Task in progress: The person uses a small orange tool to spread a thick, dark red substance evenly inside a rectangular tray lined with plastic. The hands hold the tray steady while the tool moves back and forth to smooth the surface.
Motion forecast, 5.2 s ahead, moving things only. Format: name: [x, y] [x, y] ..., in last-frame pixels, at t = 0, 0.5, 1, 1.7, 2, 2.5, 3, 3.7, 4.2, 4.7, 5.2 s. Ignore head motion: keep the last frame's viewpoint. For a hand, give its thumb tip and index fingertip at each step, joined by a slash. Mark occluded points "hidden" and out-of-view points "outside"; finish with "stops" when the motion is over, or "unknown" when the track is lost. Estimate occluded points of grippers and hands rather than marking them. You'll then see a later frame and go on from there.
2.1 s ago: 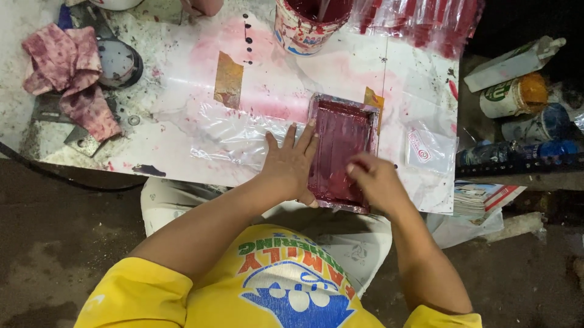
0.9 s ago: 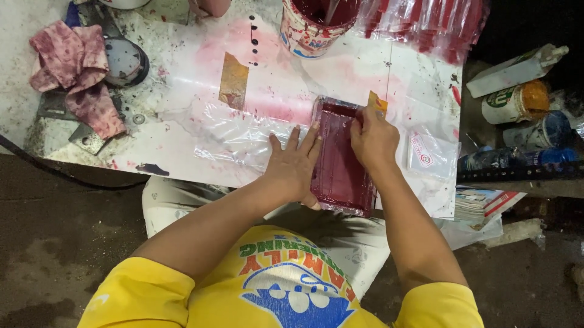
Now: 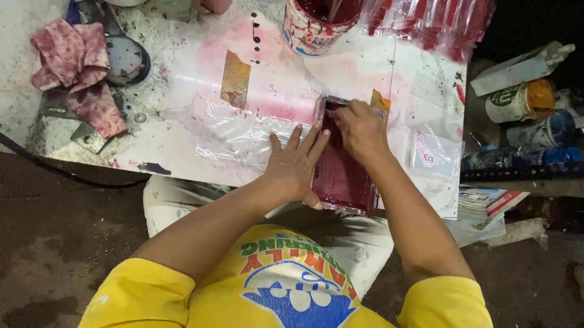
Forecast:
small orange squeegee: [336, 116] [341, 191] [363, 120] [360, 114] [350, 122] [354, 192] [362, 121] [359, 119] [353, 114] [342, 200] [350, 186]
right hand: [337, 118]/[338, 117] [336, 191]/[338, 187] [360, 123]/[365, 116] [362, 116]/[364, 111] [350, 123]/[350, 124] [348, 191]/[353, 188] [358, 124]/[363, 115] [353, 123]/[357, 116] [356, 114]/[359, 113] [341, 202]/[341, 203] [355, 180]/[353, 171]

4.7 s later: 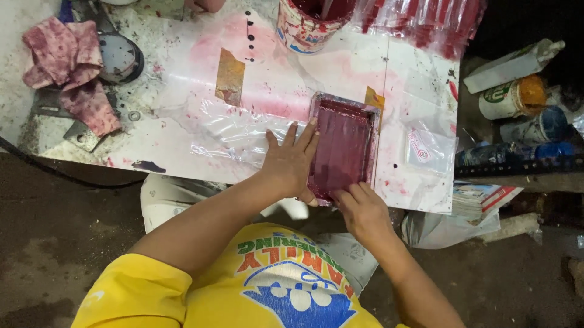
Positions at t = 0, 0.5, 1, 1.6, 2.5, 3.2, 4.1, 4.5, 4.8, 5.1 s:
small orange squeegee: [339, 196] [346, 182] [356, 117] [358, 115] [340, 197] stops
left hand: [315, 205]/[317, 137] [314, 206]/[316, 137] [314, 206]/[316, 137] [312, 206]/[316, 136] [314, 205]/[317, 138] [318, 194]/[314, 136] [269, 160]/[257, 126] [272, 164]/[264, 135] stops
right hand: [337, 198]/[337, 199] [351, 176]/[349, 167] [351, 121]/[358, 113] [352, 120]/[359, 113] [342, 200]/[341, 200] [352, 209]/[359, 192] [392, 197]/[399, 187] [391, 183]/[394, 176] [391, 182]/[391, 177] [390, 183]/[384, 188]

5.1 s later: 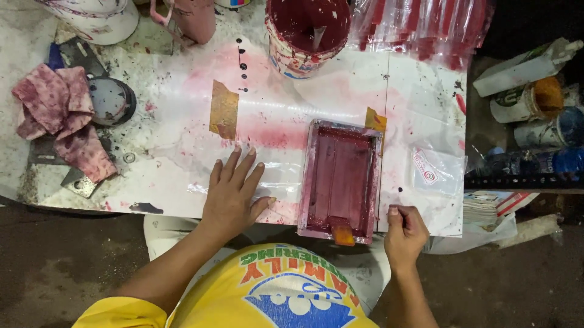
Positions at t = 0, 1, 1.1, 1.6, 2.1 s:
left hand: [273, 196]/[264, 165] [266, 189]/[259, 171] [267, 189]/[258, 171] [265, 186]/[257, 171] [261, 183]/[256, 172]
right hand: [394, 206]/[388, 210] [367, 207]/[373, 211] [365, 208]/[373, 213] [364, 207]/[374, 216] [368, 205]/[378, 219]

